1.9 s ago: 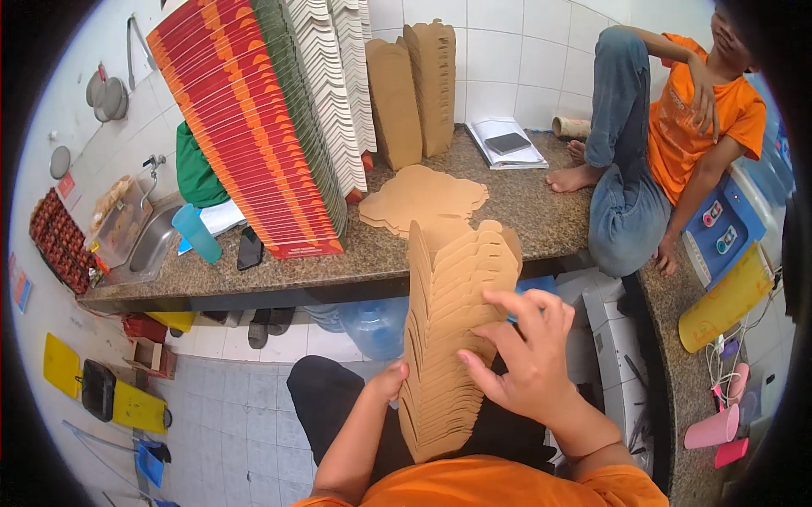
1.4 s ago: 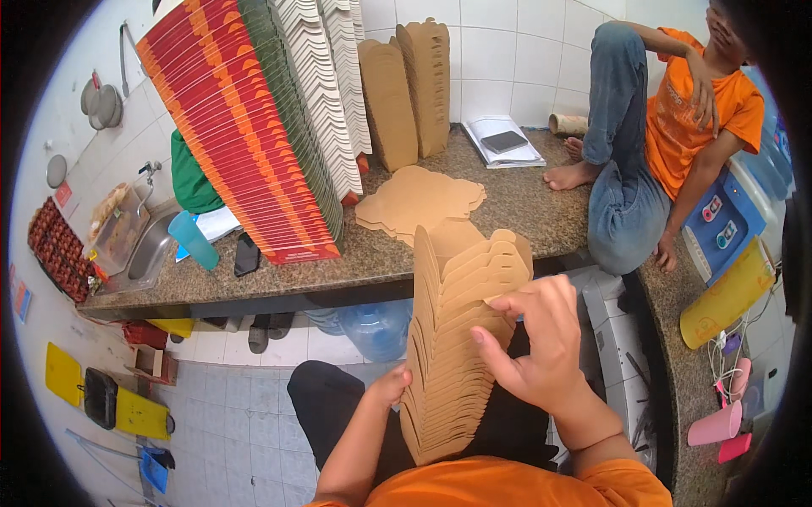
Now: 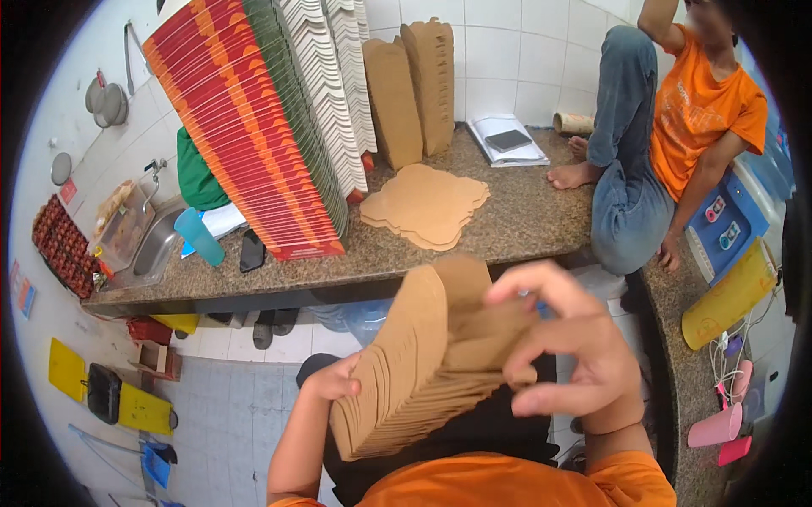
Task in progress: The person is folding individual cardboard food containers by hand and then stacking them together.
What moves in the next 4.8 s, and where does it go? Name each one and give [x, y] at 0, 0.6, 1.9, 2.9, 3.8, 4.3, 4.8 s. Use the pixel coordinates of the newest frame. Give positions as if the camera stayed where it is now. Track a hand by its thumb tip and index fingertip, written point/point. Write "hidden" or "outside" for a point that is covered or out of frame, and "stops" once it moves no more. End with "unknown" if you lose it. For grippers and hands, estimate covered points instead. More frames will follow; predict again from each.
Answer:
stack of nested brown cardboard containers: [425, 361] [397, 380] [349, 149] [476, 90] [467, 99] stops
single folded brown cardboard container: hidden hidden hidden [428, 192] [408, 205] [389, 198] [389, 198]
stack of flat brown cardboard blanks: [424, 205] [424, 205] [424, 205] [424, 205] [438, 214] [521, 232] [457, 342]
left hand: [357, 387]/[392, 349] [436, 474]/[373, 356] [386, 177]/[235, 104] [424, 249]/[395, 220] [432, 229]/[363, 199] [415, 223]/[349, 217] [357, 376]/[332, 314]
right hand: [513, 406]/[519, 358] [450, 374]/[446, 388] [428, 319]/[461, 157] [460, 115]/[507, 87] [450, 207]/[475, 192] [560, 215]/[576, 198] [518, 320]/[527, 305]

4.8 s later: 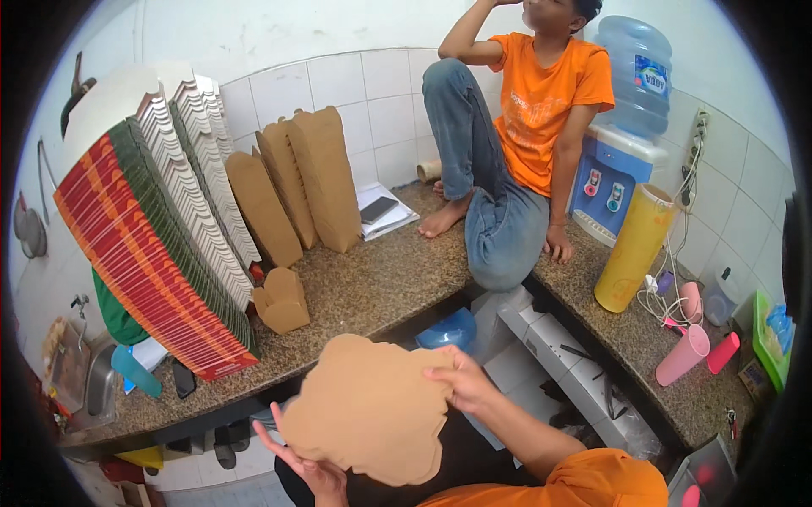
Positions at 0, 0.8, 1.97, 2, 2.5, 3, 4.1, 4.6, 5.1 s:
stack of flat brown cardboard blanks: [370, 408] [343, 432] [339, 444] [339, 443] [337, 442] [335, 435] [326, 436] [320, 433] [333, 432]
left hand: [295, 461]/[262, 416] [254, 459]/[232, 418] [243, 471]/[252, 431] [243, 471]/[251, 431] [235, 466]/[257, 430] [246, 464]/[254, 426] [269, 462]/[265, 431] [269, 459]/[271, 426] [269, 456]/[260, 431]
right hand: [424, 370]/[429, 353] [411, 376]/[392, 355] [405, 428]/[381, 355] [410, 432]/[382, 356] [408, 433]/[374, 358] [383, 403]/[372, 369] [383, 398]/[391, 396] [389, 398]/[401, 399] [392, 383]/[399, 382]

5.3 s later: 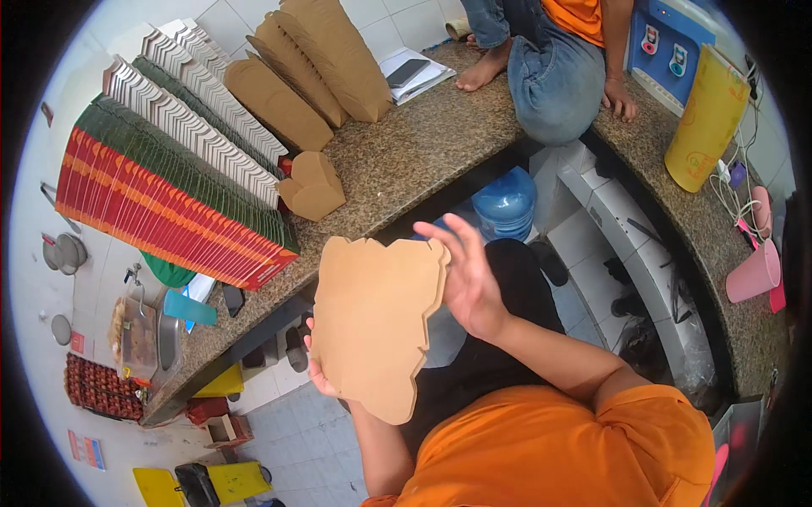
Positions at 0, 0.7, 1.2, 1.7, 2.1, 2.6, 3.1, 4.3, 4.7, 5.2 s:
stack of flat brown cardboard blanks: [374, 323] [379, 328] [348, 365] [372, 392] [380, 407] [391, 413] [396, 408] [398, 397] [399, 380] [401, 386]
left hand: [312, 359]/[307, 331] [296, 373]/[300, 334] [295, 417]/[271, 380] [331, 400]/[339, 383] [331, 395]/[350, 396] [380, 399]/[372, 402] [386, 426]/[358, 396] [356, 409]/[357, 416] [362, 397]/[357, 406] [367, 399]/[359, 407]
right hand: [449, 292]/[448, 219] [425, 320]/[417, 238] [388, 303]/[372, 307] [383, 368]/[376, 367] [384, 371]/[379, 366] [394, 379]/[380, 368] [381, 388]/[384, 377] [375, 400]/[373, 391] [386, 394]/[361, 382] [385, 391]/[384, 372]

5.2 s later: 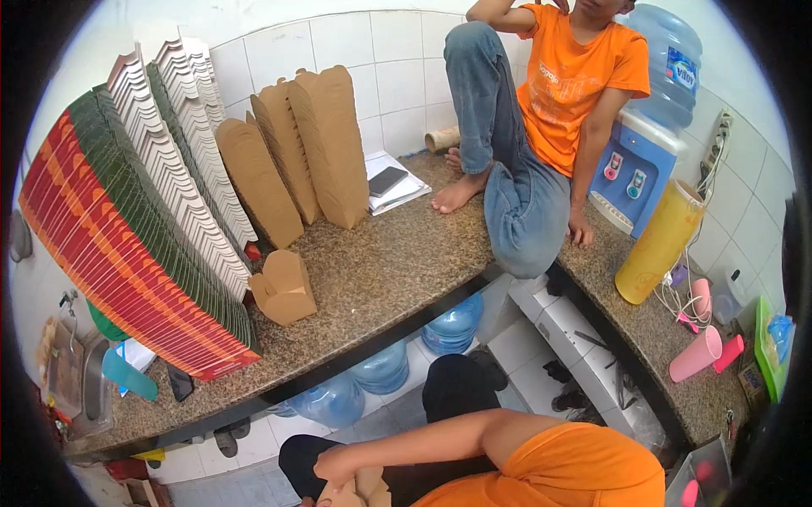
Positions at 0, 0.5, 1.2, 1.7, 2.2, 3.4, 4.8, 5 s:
stack of flat brown cardboard blanks: [358, 489] [329, 489] [342, 488] outside [379, 503] [306, 474] outside outside
left hand: [324, 501]/outside outside outside/[300, 494] [317, 493]/[323, 500] [364, 499]/[343, 492] [321, 501]/[305, 491] [344, 493]/[326, 501] [346, 495]/[325, 504]
right hand: [343, 494]/[338, 476] [300, 463]/[290, 429] [352, 471]/[332, 472] [355, 459]/[336, 468] [368, 466]/[364, 463] [334, 456]/[324, 444] [356, 471]/[336, 473] [356, 477]/[340, 472]

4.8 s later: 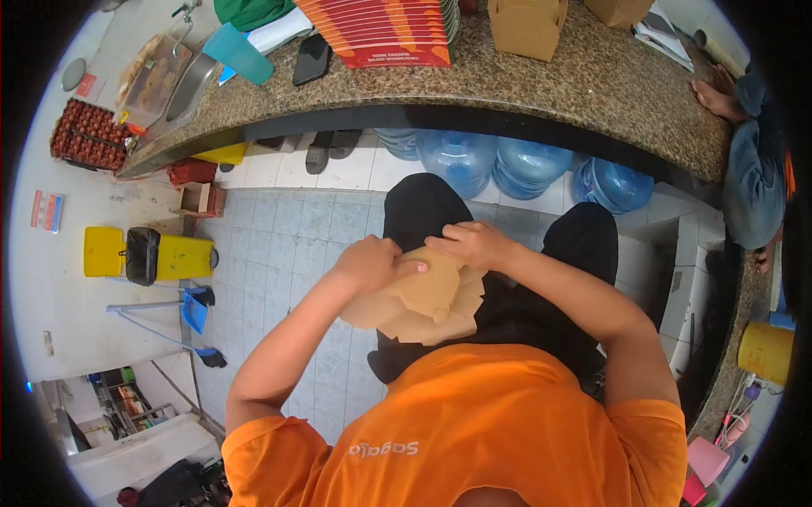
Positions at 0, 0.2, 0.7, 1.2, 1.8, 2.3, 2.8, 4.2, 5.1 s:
stack of flat brown cardboard blanks: [421, 298] [423, 295] [422, 294] [453, 289] [409, 277] [462, 260] [667, 112] [663, 100] [663, 100]
single brown cardboard container blank: hidden hidden hidden hidden hidden hidden hidden [571, 224] [509, 297]
left hand: [426, 272]/[395, 268] [424, 274]/[390, 269] [406, 270]/[388, 274] [399, 297]/[400, 287] [385, 219]/[404, 220] [436, 222]/[442, 211] [470, 213]/[488, 210] [528, 275]/[524, 239] [515, 283]/[524, 245]
right hand: [451, 253]/[430, 243] [452, 262]/[438, 246] [444, 259]/[458, 248] [491, 249]/[481, 244] [480, 290]/[437, 264] [529, 294]/[486, 272] [688, 156]/[690, 134] [588, 255]/[609, 219] [548, 294]/[537, 290]

